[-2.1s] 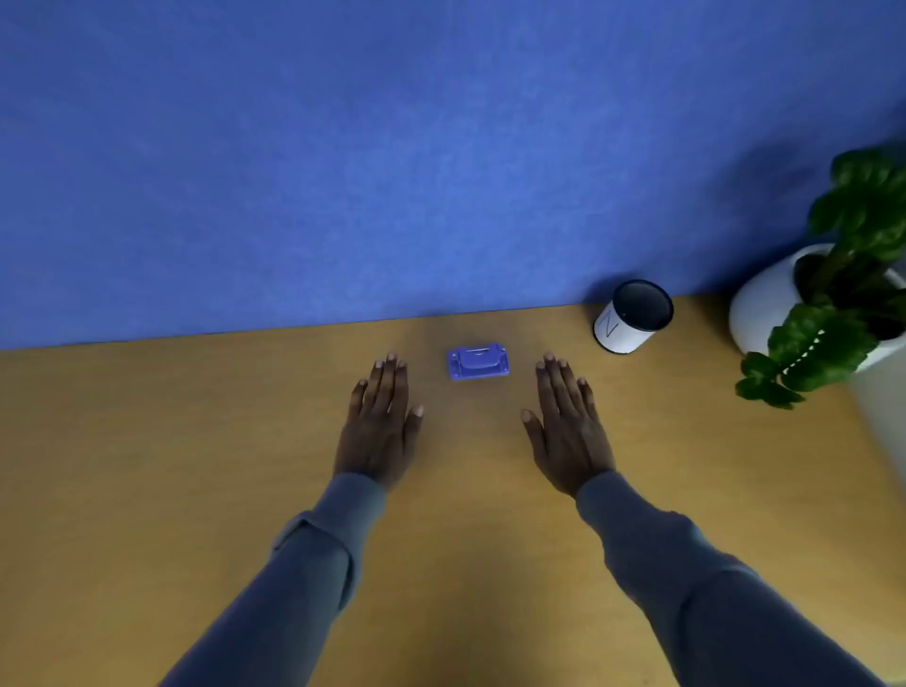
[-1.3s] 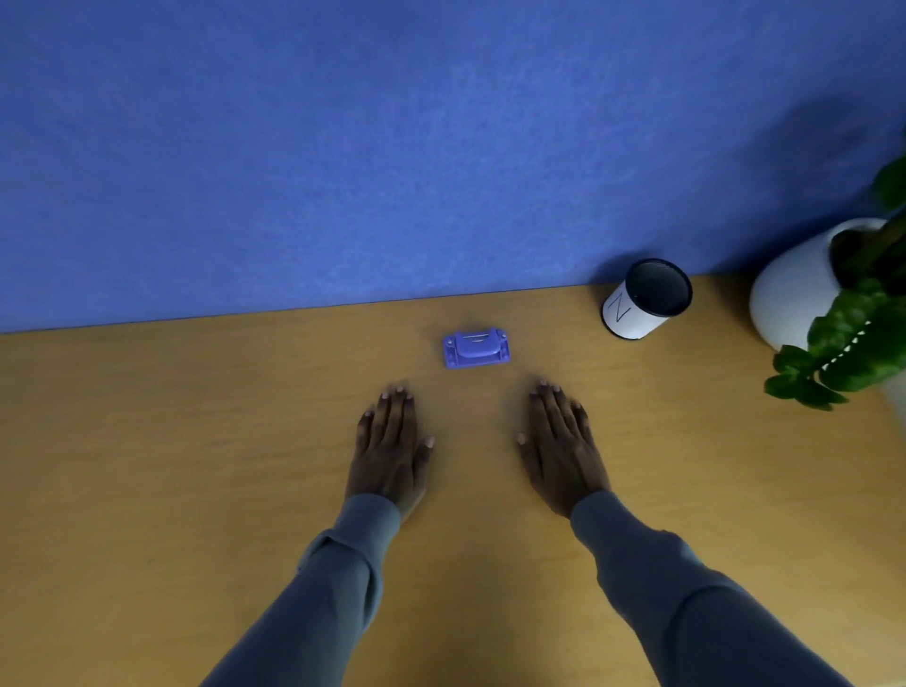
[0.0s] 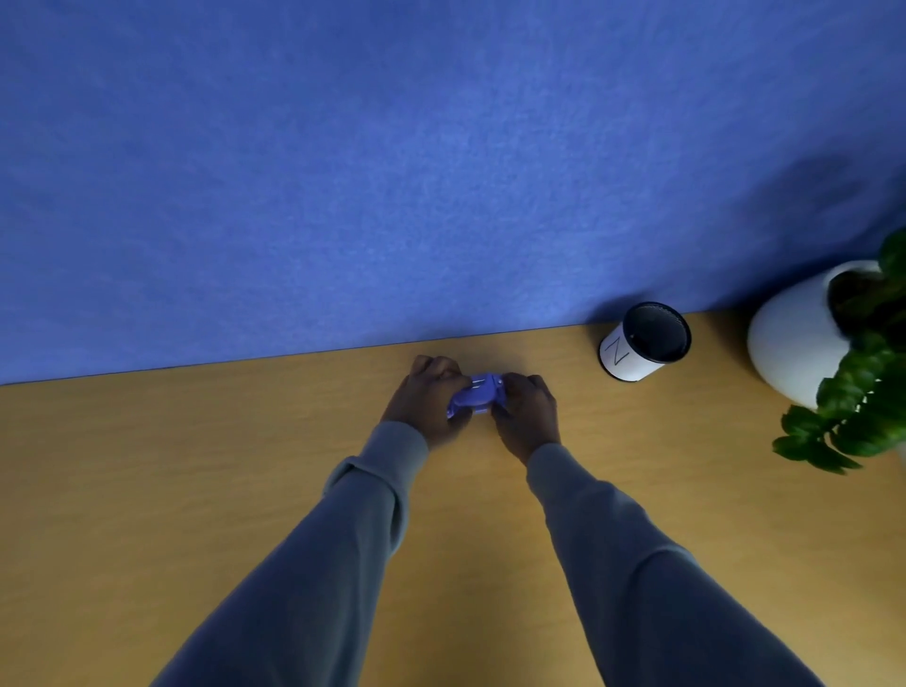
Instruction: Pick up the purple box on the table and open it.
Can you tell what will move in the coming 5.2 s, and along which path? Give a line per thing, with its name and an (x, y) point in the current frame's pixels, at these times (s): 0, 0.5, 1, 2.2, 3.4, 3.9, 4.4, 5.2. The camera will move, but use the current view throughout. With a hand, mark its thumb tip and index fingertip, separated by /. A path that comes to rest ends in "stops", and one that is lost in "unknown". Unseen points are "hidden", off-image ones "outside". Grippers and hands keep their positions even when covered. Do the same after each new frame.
purple hole punch (box top): (476, 394) (477, 390) (471, 416) (495, 528) (517, 553) (518, 568) (493, 543) (495, 513)
left hand: (464, 413)/(467, 390) (474, 403)/(466, 386) (484, 428)/(463, 413) (488, 523)/(487, 506) (501, 547)/(506, 523) (505, 567)/(509, 539) (483, 550)/(486, 524) (477, 499)/(489, 499)
right hand: (496, 404)/(495, 386) (495, 406)/(499, 385) (492, 418)/(481, 404) (525, 467)/(502, 464) (485, 486)/(492, 494) (470, 515)/(484, 521) (535, 494)/(503, 504) (535, 572)/(513, 525)

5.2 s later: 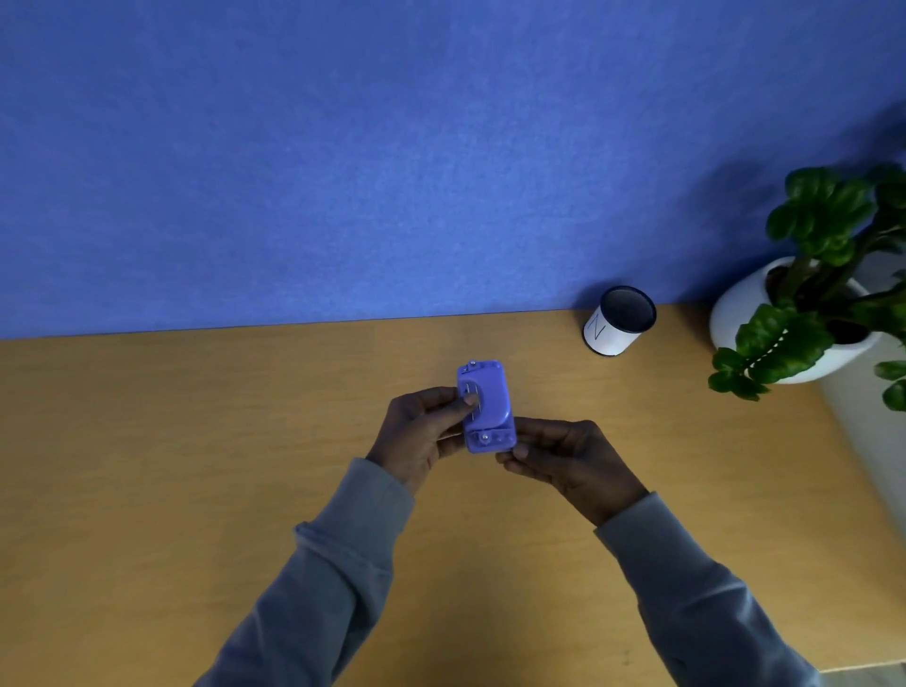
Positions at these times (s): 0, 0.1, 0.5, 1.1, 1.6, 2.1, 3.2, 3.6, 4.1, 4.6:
purple hole punch (box top): (487, 407) (488, 407) (492, 403) (491, 411) (485, 410) (488, 414) (506, 419) (506, 413) (509, 399) (507, 400)
left hand: (474, 397)/(483, 400) (476, 399)/(484, 401) (482, 393)/(487, 399) (482, 398)/(485, 406) (476, 396)/(480, 403) (479, 400)/(481, 407) (525, 408)/(487, 412) (539, 403)/(506, 424) (541, 389)/(504, 418) (538, 385)/(504, 415)
right hand: (515, 448)/(501, 417) (510, 450)/(498, 421) (477, 461)/(473, 437) (466, 462)/(467, 442) (509, 453)/(503, 429) (521, 444)/(505, 415) (516, 385)/(483, 380) (516, 380)/(484, 374) (514, 373)/(480, 375) (515, 372)/(480, 369)

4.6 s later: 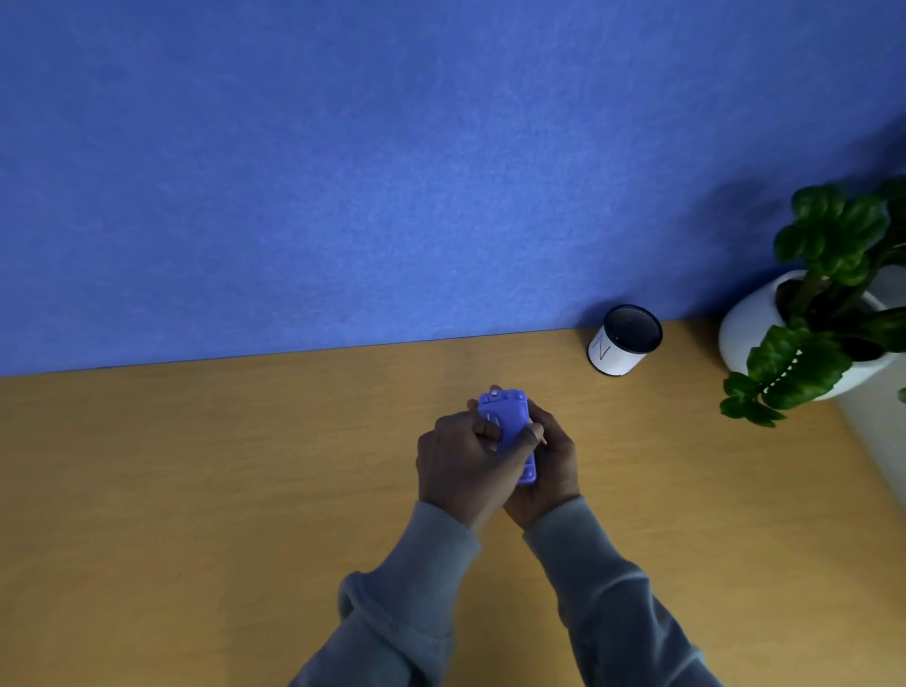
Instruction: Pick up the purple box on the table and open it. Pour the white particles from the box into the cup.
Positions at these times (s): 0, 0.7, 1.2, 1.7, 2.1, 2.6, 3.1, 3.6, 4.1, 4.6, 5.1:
purple hole punch (box top): (508, 435) (437, 409) (420, 432) stops
clear plastic tray: hidden (526, 423) (533, 432) (533, 428) (533, 427) (570, 390) (599, 378) (590, 366) (610, 354) (652, 324) (652, 320)
white paper dots: hidden (527, 422) (534, 431) (534, 427) (535, 426) (574, 389) (602, 380) (590, 369) (611, 358) (653, 326) (646, 324)
left hand: (540, 421)/(506, 453) (453, 401)/(430, 425) (440, 423)/(423, 441) (438, 417)/(420, 439) (439, 419)/(418, 439) (499, 402)/(505, 403) (567, 384)/(570, 384) (555, 345)/(556, 348) (559, 320)/(562, 331) (544, 362)/(517, 336) (534, 383)/(513, 357)
right hand: (516, 403)/(481, 400) (532, 383)/(503, 375) (538, 390)/(510, 383) (540, 389)/(510, 382) (540, 385)/(510, 381) (587, 359)/(564, 342) (632, 343)/(602, 337) (629, 360)/(603, 348) (645, 351)/(625, 342) (684, 321)/(673, 313) (685, 307)/(663, 309)

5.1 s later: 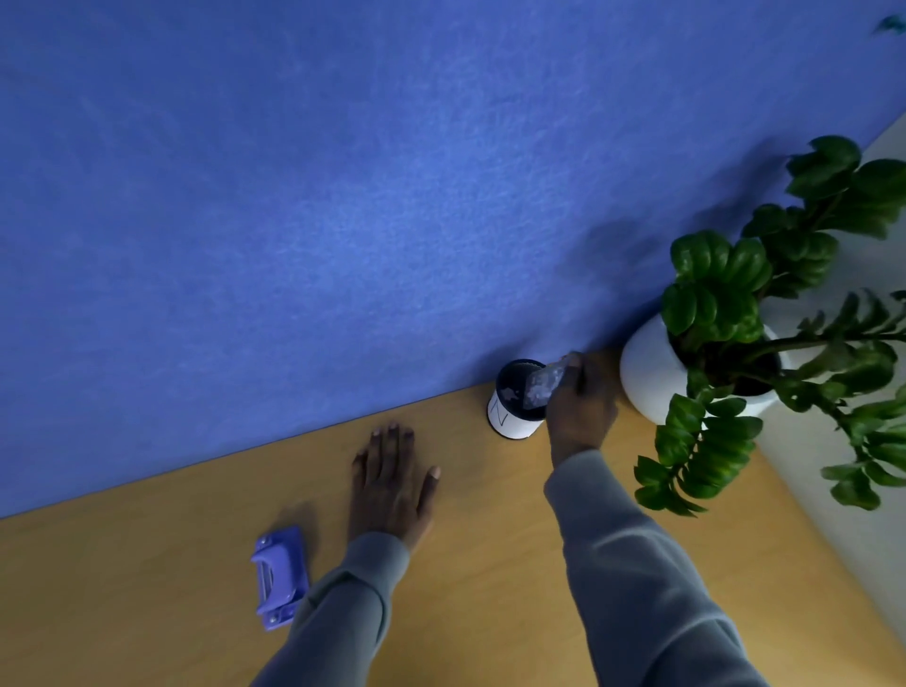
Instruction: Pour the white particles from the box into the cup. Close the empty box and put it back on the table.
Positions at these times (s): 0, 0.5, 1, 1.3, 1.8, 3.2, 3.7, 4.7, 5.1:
clear plastic tray: (548, 381) (535, 380) (522, 379) (514, 379) (545, 386) (397, 512) (410, 531) (379, 576) (392, 577)
left hand: (429, 471)/(403, 437) (434, 474)/(403, 435) (434, 473)/(403, 434) (435, 474)/(404, 435) (430, 470)/(402, 436) (375, 511)/(380, 510) (258, 550)/(261, 562) (299, 560)/(281, 571) (301, 554)/(287, 572)
right hand: (580, 363)/(558, 367) (516, 388)/(522, 363) (516, 387)/(519, 365) (528, 382)/(522, 366) (582, 374)/(577, 362) (456, 468)/(404, 448) (450, 459)/(400, 458) (398, 504)/(344, 523) (406, 507)/(340, 520)

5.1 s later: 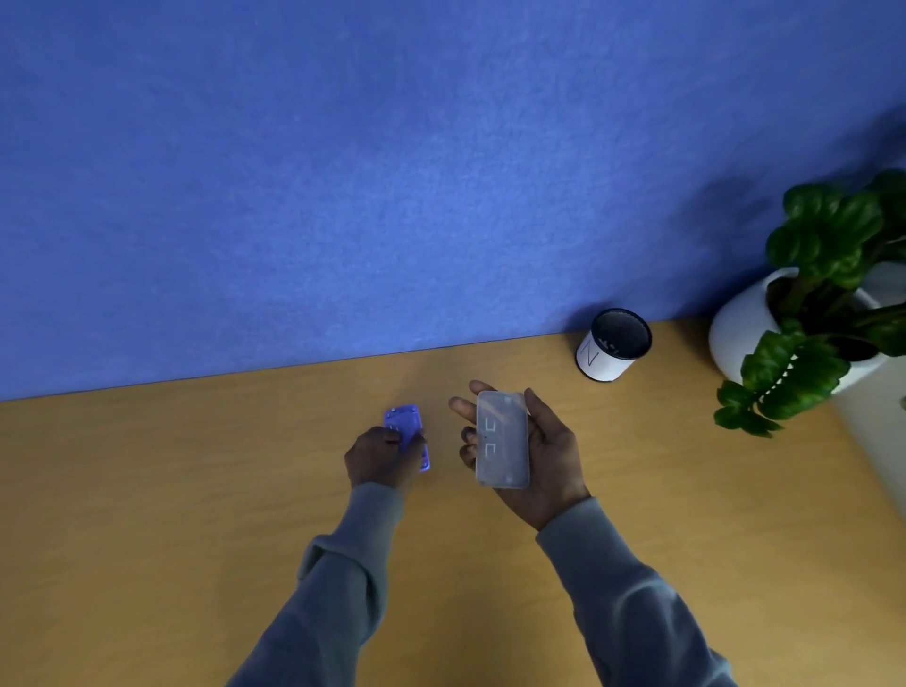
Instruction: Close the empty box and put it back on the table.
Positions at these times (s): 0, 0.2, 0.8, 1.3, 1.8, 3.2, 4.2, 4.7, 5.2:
purple hole punch (box top): (406, 438) (426, 423) (510, 459) (504, 462) (505, 462) (499, 424) (475, 421) (460, 400) (454, 392)
left hand: (422, 429)/(408, 442) (440, 414)/(422, 431) (539, 456)/(506, 457) (533, 458)/(507, 469) (537, 463)/(506, 455) (473, 450)/(472, 423) (440, 434)/(444, 410) (437, 413)/(437, 395) (425, 404)/(434, 400)
right hand: (519, 391)/(467, 393) (522, 393)/(470, 401) (515, 407)/(463, 416) (518, 416)/(463, 425) (525, 417)/(473, 422) (532, 411)/(502, 397) (513, 427)/(501, 405) (490, 413)/(484, 400) (486, 395)/(478, 384)

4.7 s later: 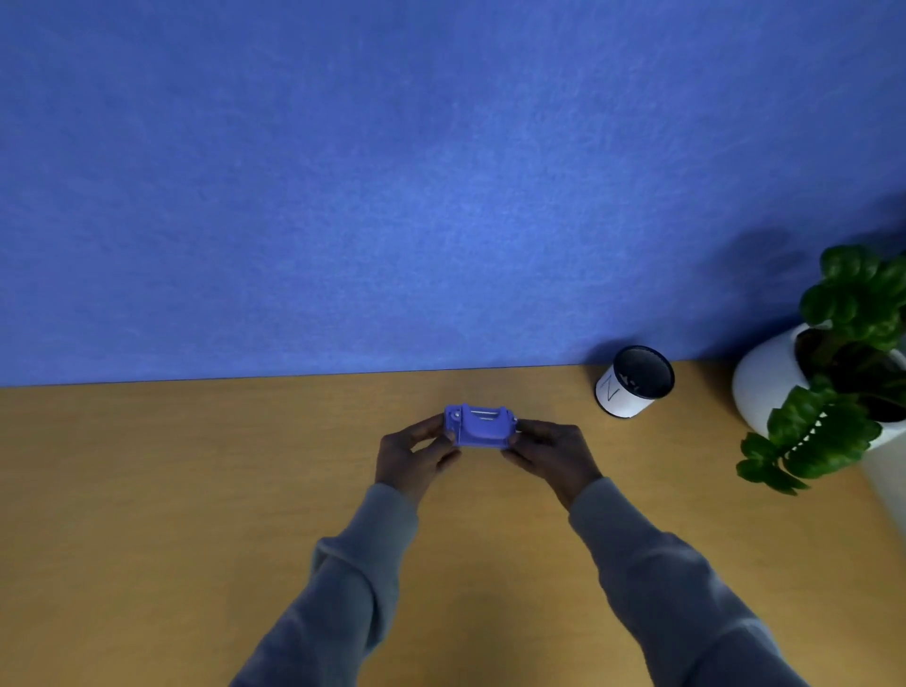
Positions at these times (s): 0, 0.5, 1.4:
left hand: (456, 437)/(458, 419) (443, 425)/(452, 421) (444, 420)/(450, 416)
right hand: (508, 441)/(502, 427) (504, 422)/(496, 410) (505, 416)/(497, 410)

